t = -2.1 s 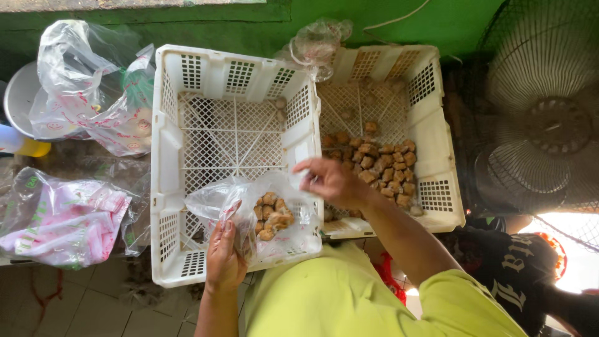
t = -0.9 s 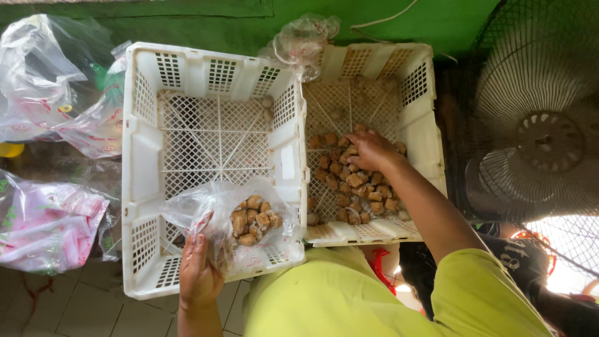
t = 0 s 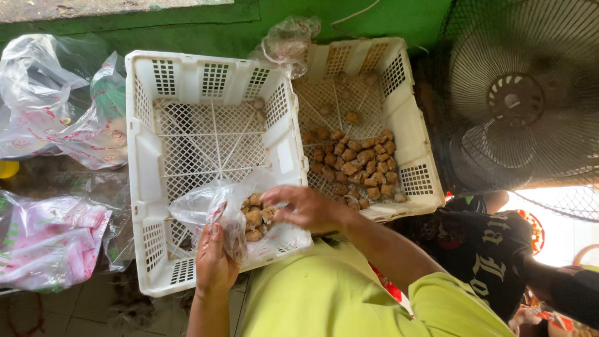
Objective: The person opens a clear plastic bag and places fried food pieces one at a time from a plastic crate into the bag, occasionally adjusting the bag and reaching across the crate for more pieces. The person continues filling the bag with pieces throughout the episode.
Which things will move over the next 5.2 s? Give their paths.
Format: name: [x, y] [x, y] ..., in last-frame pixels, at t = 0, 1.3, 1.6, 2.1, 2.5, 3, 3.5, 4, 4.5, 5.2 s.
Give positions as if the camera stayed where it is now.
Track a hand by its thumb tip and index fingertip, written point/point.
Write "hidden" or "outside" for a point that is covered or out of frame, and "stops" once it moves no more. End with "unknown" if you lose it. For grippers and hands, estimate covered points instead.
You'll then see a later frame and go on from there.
fried food piece: hidden hidden [334, 142] [283, 205] hidden hidden hidden hidden hidden hidden
fried food piece: hidden hidden hidden hidden [320, 136] [277, 201] hidden hidden hidden hidden
fried food piece: hidden hidden hidden hidden hidden hidden hidden [329, 147] [256, 196] hidden
left hand: [217, 225]/[228, 205] [212, 228]/[222, 208] [212, 228]/[221, 209] [217, 226]/[226, 207] [217, 226]/[224, 206] [220, 225]/[229, 206] [213, 226]/[221, 206] [236, 223]/[229, 198] [223, 220]/[226, 202] [214, 228]/[222, 210]
right hand: [281, 215]/[268, 202] [291, 176]/[287, 172] [331, 135]/[326, 126] [296, 198]/[287, 190] [320, 133]/[311, 118] [299, 194]/[289, 186] [323, 161]/[322, 157] [332, 162]/[327, 155] [263, 192]/[254, 178] [332, 193]/[318, 184]

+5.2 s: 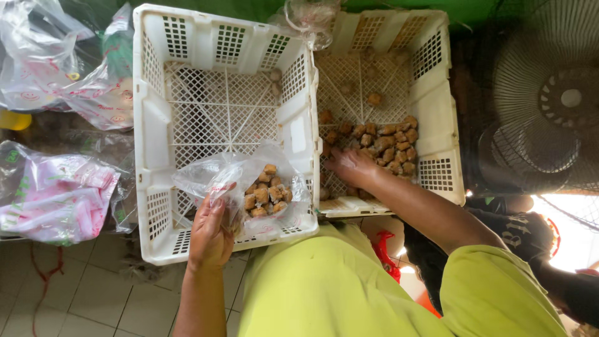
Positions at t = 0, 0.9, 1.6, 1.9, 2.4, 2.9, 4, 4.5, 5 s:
fried food piece: hidden hidden hidden [386, 143] [385, 156] [262, 194] hidden hidden hidden
right hand: [345, 176]/[331, 165] [392, 164]/[401, 129] [388, 124]/[389, 115] [389, 144]/[384, 135] [374, 139]/[372, 150] [266, 188]/[260, 175] [288, 179]/[283, 171] [346, 145]/[336, 133] [335, 132]/[327, 136]

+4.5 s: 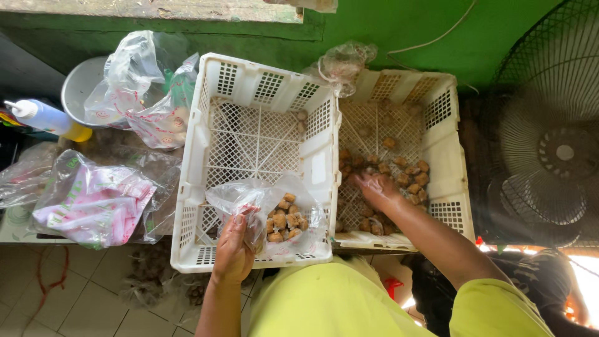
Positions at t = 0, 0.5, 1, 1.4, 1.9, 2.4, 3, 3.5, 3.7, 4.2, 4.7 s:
fried food piece: hidden hidden hidden hidden hidden hidden [394, 176] [288, 215] [277, 237] stops
left hand: [239, 217]/[253, 210] [241, 219]/[253, 203] [236, 224]/[253, 209] [235, 223]/[252, 207] [233, 225]/[250, 209] [235, 222]/[253, 207] [243, 219]/[259, 204] [243, 220]/[260, 205] [234, 223]/[250, 206] [263, 234]/[248, 218] [258, 222]/[260, 225]
right hand: [361, 185]/[352, 173] [354, 171]/[346, 174] [362, 170]/[361, 162] [362, 171]/[360, 171] [344, 173]/[346, 170] [360, 189]/[361, 179] [405, 161]/[391, 164] [285, 221]/[285, 208] [283, 240]/[278, 222] [418, 202]/[420, 193] [402, 162]/[400, 170]

